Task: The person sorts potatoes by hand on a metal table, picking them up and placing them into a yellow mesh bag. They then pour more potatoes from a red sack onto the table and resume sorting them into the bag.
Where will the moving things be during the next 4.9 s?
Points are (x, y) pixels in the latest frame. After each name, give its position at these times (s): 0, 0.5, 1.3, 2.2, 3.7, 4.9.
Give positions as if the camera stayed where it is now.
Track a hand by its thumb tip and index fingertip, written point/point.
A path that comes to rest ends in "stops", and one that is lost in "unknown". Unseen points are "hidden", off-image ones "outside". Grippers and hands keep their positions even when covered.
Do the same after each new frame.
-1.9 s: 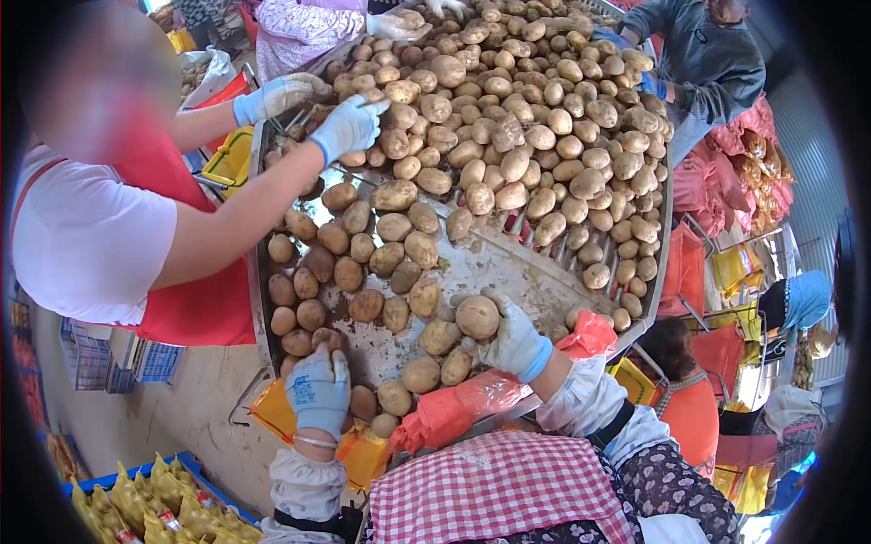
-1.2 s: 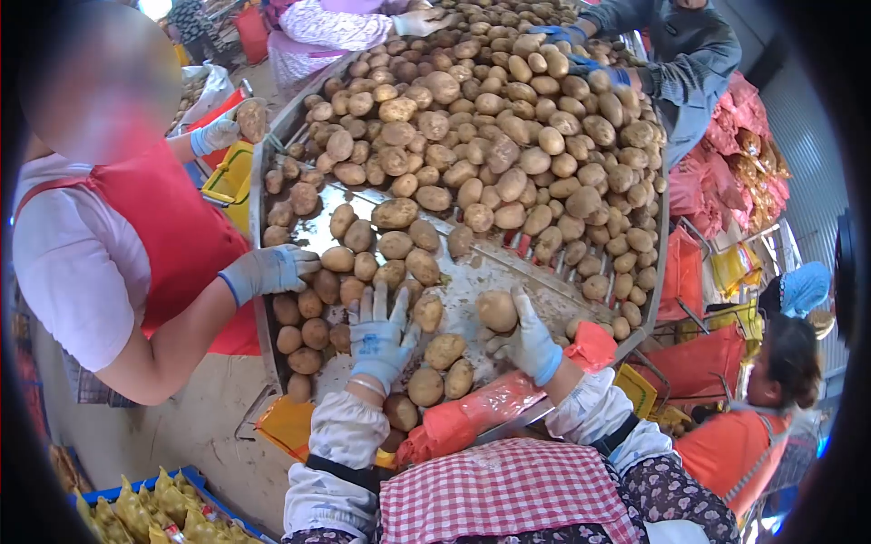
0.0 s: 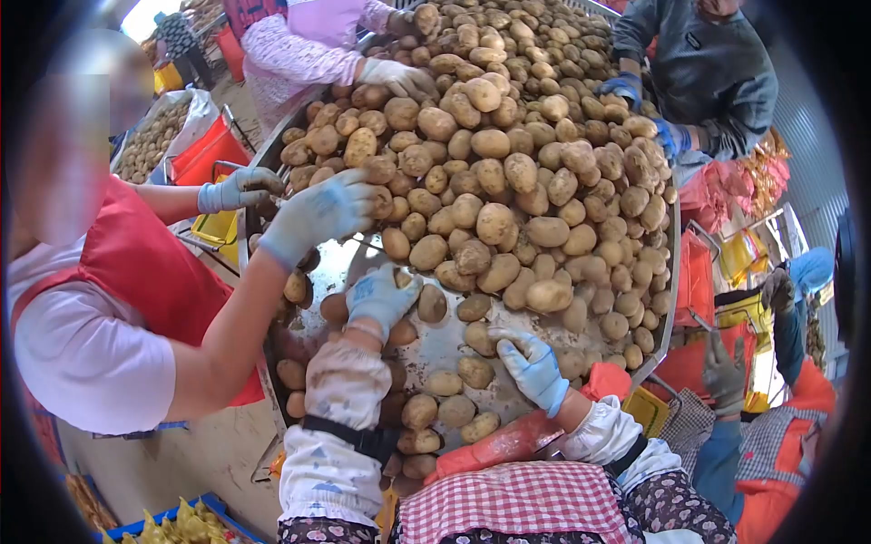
large oblong potato: hidden (482, 385) (554, 393) (577, 387) (558, 391) (662, 396)
large oval brown potato: hidden hidden hidden hidden (608, 395) (665, 429)
left hand: (417, 282)/(387, 272) (449, 357)/(487, 351) (503, 375)/(541, 380) (519, 374)/(532, 324) (574, 400)/(581, 379) (678, 437)/(678, 395)
right hand: (497, 349)/(488, 337) (477, 384)/(484, 347) (575, 388)/(552, 361) (592, 402)/(606, 365) (634, 367)/(594, 386) (681, 413)/(662, 412)

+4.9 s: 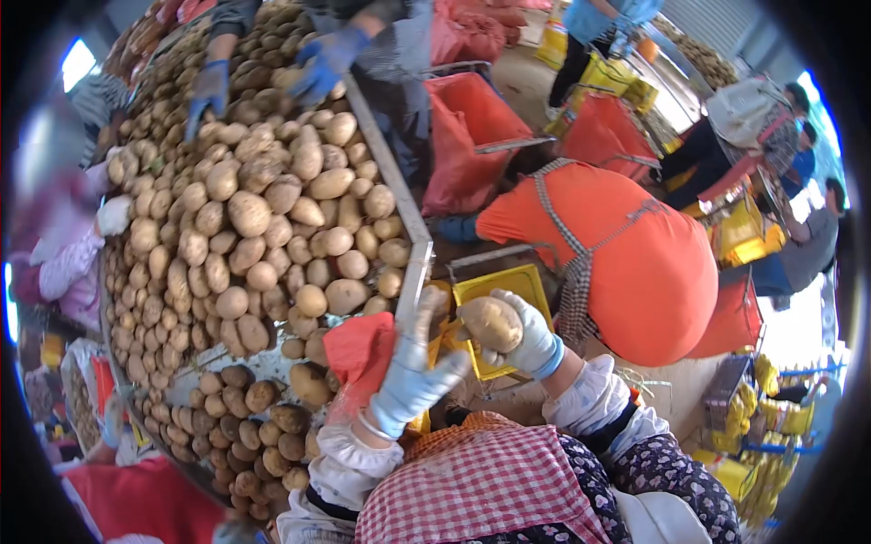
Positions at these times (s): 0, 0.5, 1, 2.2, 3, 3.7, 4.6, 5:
large oval brown potato: (491, 324) (364, 359) (327, 356) (481, 329) hidden hidden hidden hidden
smooth oval potato: hidden hidden hidden hidden hidden (228, 425) (383, 387) (497, 286)
rough tan potato: hidden hidden hidden hidden hidden (247, 388) (427, 396) (509, 311)
left hand: (464, 354)/(436, 296) (339, 361)/(338, 348) (321, 388)/(289, 353) (282, 437)/(273, 433) (259, 344)/(228, 326) (201, 420)/(216, 394) (362, 367)/(376, 346) (454, 292)/(458, 268)
right hand: (503, 286)/(465, 312) (367, 343)/(352, 341) (349, 326)/(319, 347) (473, 309)/(461, 305) (238, 329)/(214, 314) (250, 380)/(240, 376) (418, 372)/(403, 371) (546, 293)/(537, 292)

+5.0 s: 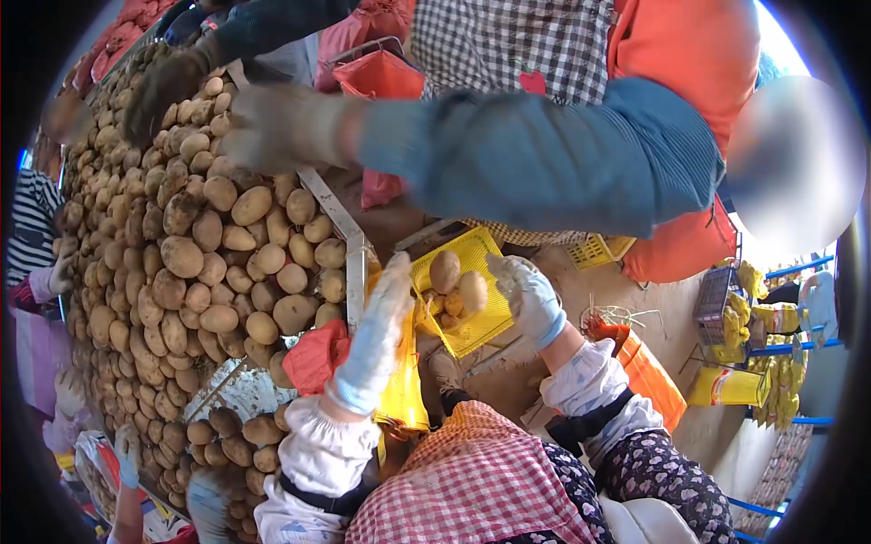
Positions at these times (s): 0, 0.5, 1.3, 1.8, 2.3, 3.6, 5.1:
large dirt-marked potato: hidden hidden hidden (237, 330) (252, 352) (271, 465) (266, 428)
left hand: (393, 292)/(399, 260) (275, 431)/(243, 413) (269, 477)/(250, 462) (265, 414)/(232, 385) (284, 390)/(266, 376) (252, 482)/(234, 454) (261, 481)/(240, 438)
right hand: (509, 261)/(499, 262) (582, 348)/(590, 332) (287, 341)/(276, 310) (235, 280)/(211, 317) (251, 312)/(234, 345) (267, 470)/(256, 432) (277, 463)/(247, 407)

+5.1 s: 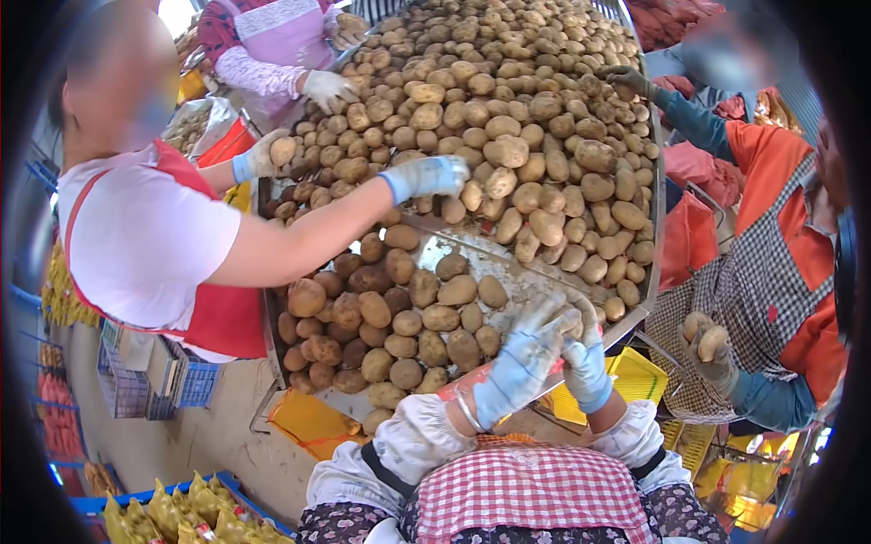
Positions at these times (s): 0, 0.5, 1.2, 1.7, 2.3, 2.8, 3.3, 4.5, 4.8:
large dirt-marked potato: (577, 320) (558, 349) (517, 368) (545, 378) (570, 379) (633, 389) hidden hidden hidden
large golden potato: (306, 296) (306, 296) (308, 290) (354, 347) (483, 362) (473, 348) (494, 363) hidden hidden
left hand: (555, 340)/(565, 303) (503, 342)/(511, 321) (321, 294)/(294, 270) (326, 347)/(356, 331) (440, 337)/(479, 339) (479, 374)/(450, 300) (509, 396)/(467, 326) (351, 375)/(338, 352) (397, 376)/(386, 339)
right hand: (553, 342)/(567, 294) (596, 318)/(551, 316) (561, 338)/(519, 310) (592, 344)/(542, 339) (613, 353)/(567, 349) (645, 366)/(650, 350) (493, 356)/(490, 324) (458, 363)/(465, 338) (435, 378)/(441, 337)

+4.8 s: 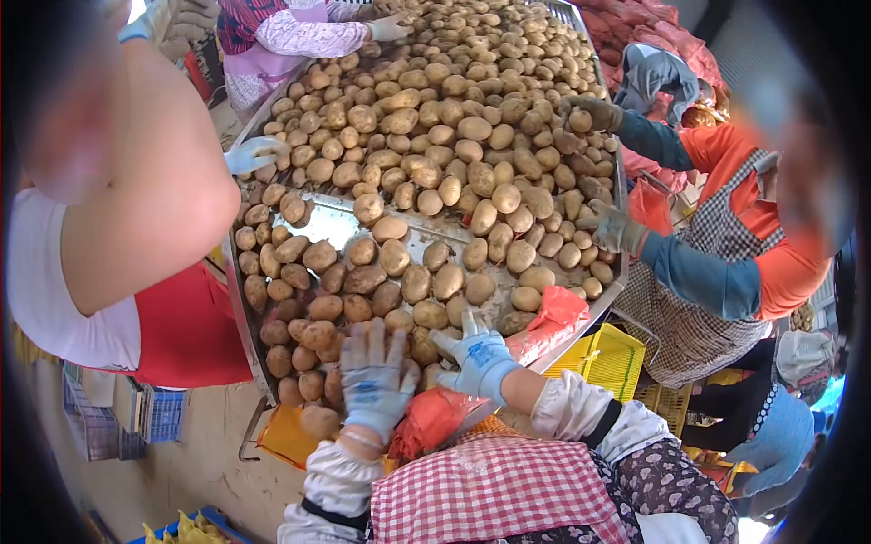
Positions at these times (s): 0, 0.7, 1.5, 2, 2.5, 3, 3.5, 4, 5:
medium tan potato: hidden hidden hidden hidden hidden hidden (464, 282) (479, 302) (502, 303)
left hand: (404, 371)/(390, 334) (376, 344)/(360, 313) (363, 388)/(344, 373) (353, 343)/(331, 323) (302, 302)/(279, 273) (306, 313)/(280, 295) (352, 314)/(324, 288) (291, 237)/(289, 235) (390, 330)/(377, 294)
right hand: (442, 368)/(441, 328) (471, 272)/(472, 238) (439, 364)/(423, 333) (425, 354)/(411, 324) (454, 309)/(443, 300) (465, 313)/(451, 303) (469, 257)/(439, 270) (474, 300)/(454, 310) (520, 294)/(484, 306)

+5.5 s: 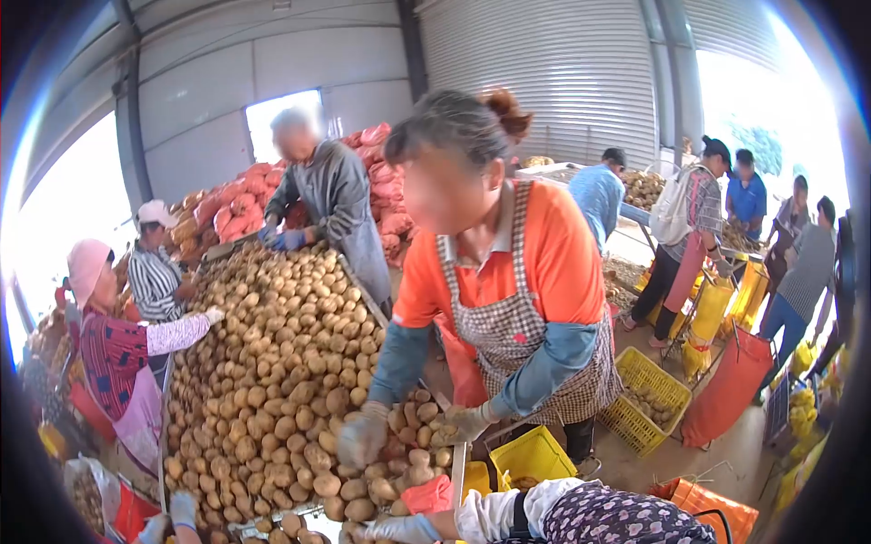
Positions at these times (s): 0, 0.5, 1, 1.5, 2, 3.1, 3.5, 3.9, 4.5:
medium tan potato: (392, 521) (415, 509) (392, 504) (371, 500) (377, 507) (383, 321) (371, 473) (280, 383) (331, 507)
left hand: outside/(343, 533) outside/(333, 542) outside outside outside outside outside outside outside
right hand: (369, 527)/(362, 535) (392, 489)/(385, 506) (379, 504)/(375, 512) (364, 498)/(361, 508) (365, 497)/(364, 509) (376, 301)/(378, 302) (359, 459)/(355, 471) (269, 367)/(268, 376) (321, 507)/(317, 514)

